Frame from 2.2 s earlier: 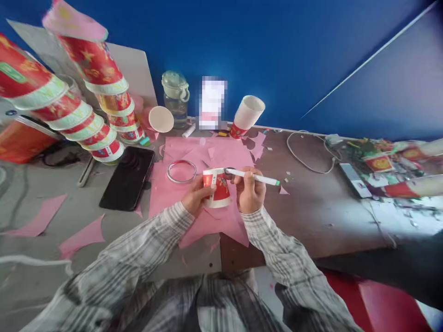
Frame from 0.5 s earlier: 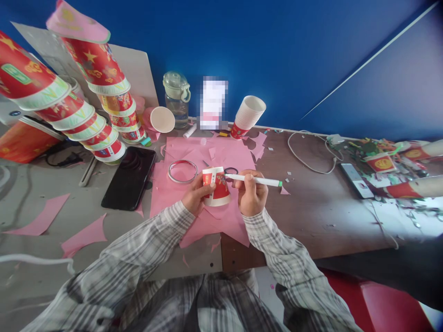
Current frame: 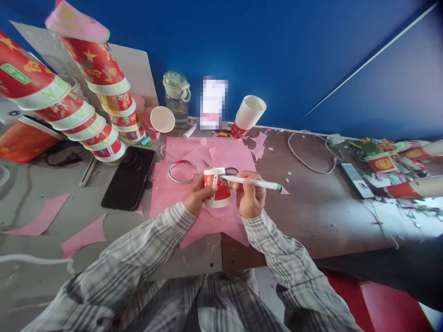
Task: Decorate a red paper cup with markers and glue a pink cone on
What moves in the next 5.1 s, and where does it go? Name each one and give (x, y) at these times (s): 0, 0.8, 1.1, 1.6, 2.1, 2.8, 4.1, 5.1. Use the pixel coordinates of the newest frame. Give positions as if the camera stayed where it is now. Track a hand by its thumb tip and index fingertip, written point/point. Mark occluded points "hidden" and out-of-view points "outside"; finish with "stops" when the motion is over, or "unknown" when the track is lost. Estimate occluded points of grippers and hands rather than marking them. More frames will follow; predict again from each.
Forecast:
left hand: (219, 187)/(215, 169) (217, 186)/(215, 169) (217, 187)/(216, 169) (216, 186)/(216, 170) (220, 187)/(220, 172) (227, 193)/(222, 175) stops
right hand: (249, 179)/(240, 177) (252, 169)/(244, 174) (254, 171)/(245, 172) (257, 170)/(247, 173) (257, 172)/(246, 174) (246, 184)/(238, 177) (252, 178)/(242, 173) (253, 179)/(244, 178)

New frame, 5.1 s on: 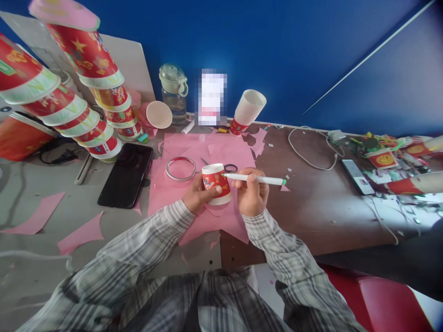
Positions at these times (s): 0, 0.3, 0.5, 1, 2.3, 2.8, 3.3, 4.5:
white marker with green end: (255, 179) (250, 184) (250, 183) (252, 172) (250, 173) (252, 169) (251, 172) (247, 189)
left hand: (222, 189)/(220, 171) (224, 189)/(223, 172) (223, 188)/(222, 172) (221, 189)/(219, 172) (223, 190)/(220, 171) (216, 182)/(221, 168) (216, 180)/(219, 168) (227, 194)/(222, 172)
right hand: (252, 176)/(243, 175) (242, 182)/(235, 178) (244, 180)/(236, 177) (253, 165)/(244, 171) (249, 167)/(241, 174) (257, 161)/(246, 166) (256, 166)/(244, 170) (236, 186)/(232, 177)

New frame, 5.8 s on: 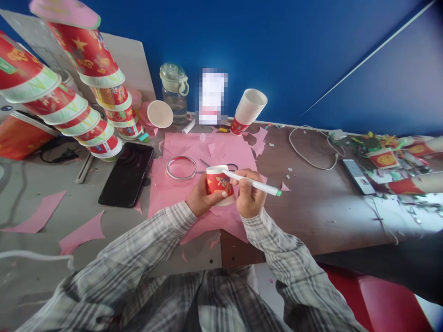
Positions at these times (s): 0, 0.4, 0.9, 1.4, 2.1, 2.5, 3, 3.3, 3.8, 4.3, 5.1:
white marker with green end: (252, 183) (256, 178) (258, 177) (250, 187) (251, 186) (260, 178) (255, 179) (257, 176) (260, 175) (254, 177) (254, 183)
left hand: (228, 194)/(221, 171) (227, 193)/(222, 171) (228, 191)/(222, 173) (229, 191)/(224, 174) (229, 192)/(224, 173) (227, 192)/(222, 172) (227, 192)/(221, 172) (227, 193)/(220, 172) (226, 191)/(222, 174) (225, 192)/(222, 171) (217, 183)/(222, 170)
right hand: (245, 179)/(236, 174) (251, 174)/(243, 171) (253, 172)/(243, 175) (244, 185)/(234, 180) (243, 182)/(235, 180) (256, 174)/(245, 176) (249, 175)/(240, 173) (253, 172)/(244, 171) (262, 170)/(249, 170) (253, 174)/(244, 169) (249, 182)/(241, 172)

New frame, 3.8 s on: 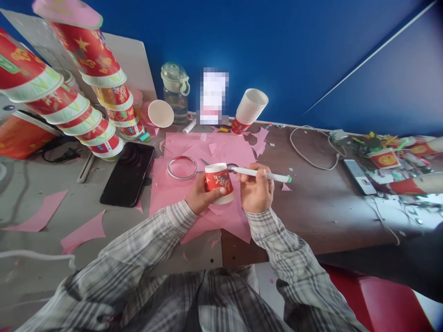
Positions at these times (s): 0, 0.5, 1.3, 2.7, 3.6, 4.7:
white marker with green end: (261, 174) (255, 177) (255, 183) (255, 181) stops
left hand: (227, 191)/(223, 173) (225, 192)/(223, 170) (217, 182)/(222, 170) (226, 190)/(224, 171) (228, 191)/(224, 171) (229, 199)/(225, 170)
right hand: (263, 170)/(250, 170) (254, 173)/(244, 168) (250, 181)/(242, 172) (242, 180)/(237, 173) (241, 180)/(236, 175) (241, 181)/(237, 182)

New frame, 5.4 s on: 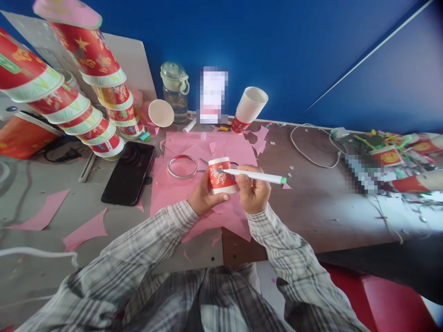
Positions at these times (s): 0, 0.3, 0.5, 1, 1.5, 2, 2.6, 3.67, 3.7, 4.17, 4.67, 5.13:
white marker with green end: (255, 175) (254, 176) (254, 176) (256, 171) (262, 167) (266, 163) (269, 161) (270, 162) (273, 161) (248, 164) (240, 163) (237, 164)
left hand: (230, 197)/(224, 166) (229, 197)/(224, 167) (231, 198)/(224, 168) (230, 197)/(224, 167) (231, 195)/(226, 168) (228, 196)/(226, 169) (226, 196)/(225, 169) (225, 192)/(226, 170) (225, 192)/(226, 170) (219, 185)/(224, 165) (202, 167)/(215, 164) (205, 169)/(224, 172)
right hand: (242, 175)/(238, 169) (241, 177)/(236, 177) (242, 179)/(238, 185) (244, 171)/(238, 169) (253, 166)/(244, 167) (259, 161)/(249, 165) (263, 159)/(252, 163) (266, 159)/(259, 170) (269, 157)/(262, 168) (239, 165)/(243, 150) (231, 169)/(239, 150) (227, 173)/(237, 151)

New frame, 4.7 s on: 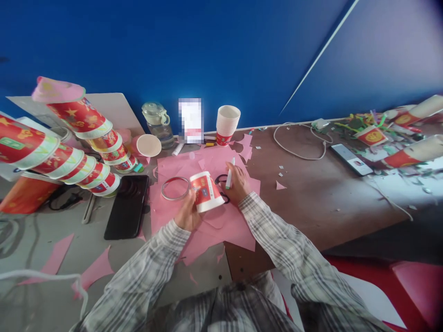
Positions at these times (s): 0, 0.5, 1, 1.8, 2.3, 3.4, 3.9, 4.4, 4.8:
red paper cup: (206, 192) (211, 199) (209, 201) (210, 202) (210, 203) (210, 202) (210, 203) (211, 203) (214, 227)
white marker with green end: (230, 174) (226, 174) (226, 171) hidden hidden hidden (215, 152) (212, 149) (211, 151)
left hand: (190, 189)/(205, 182) (194, 190)/(214, 188) (197, 194)/(210, 189) (199, 195)/(213, 189) (200, 195)/(214, 192) (200, 195)/(213, 192) (199, 196)/(213, 191) (200, 197)/(215, 193) (205, 223)/(227, 209)

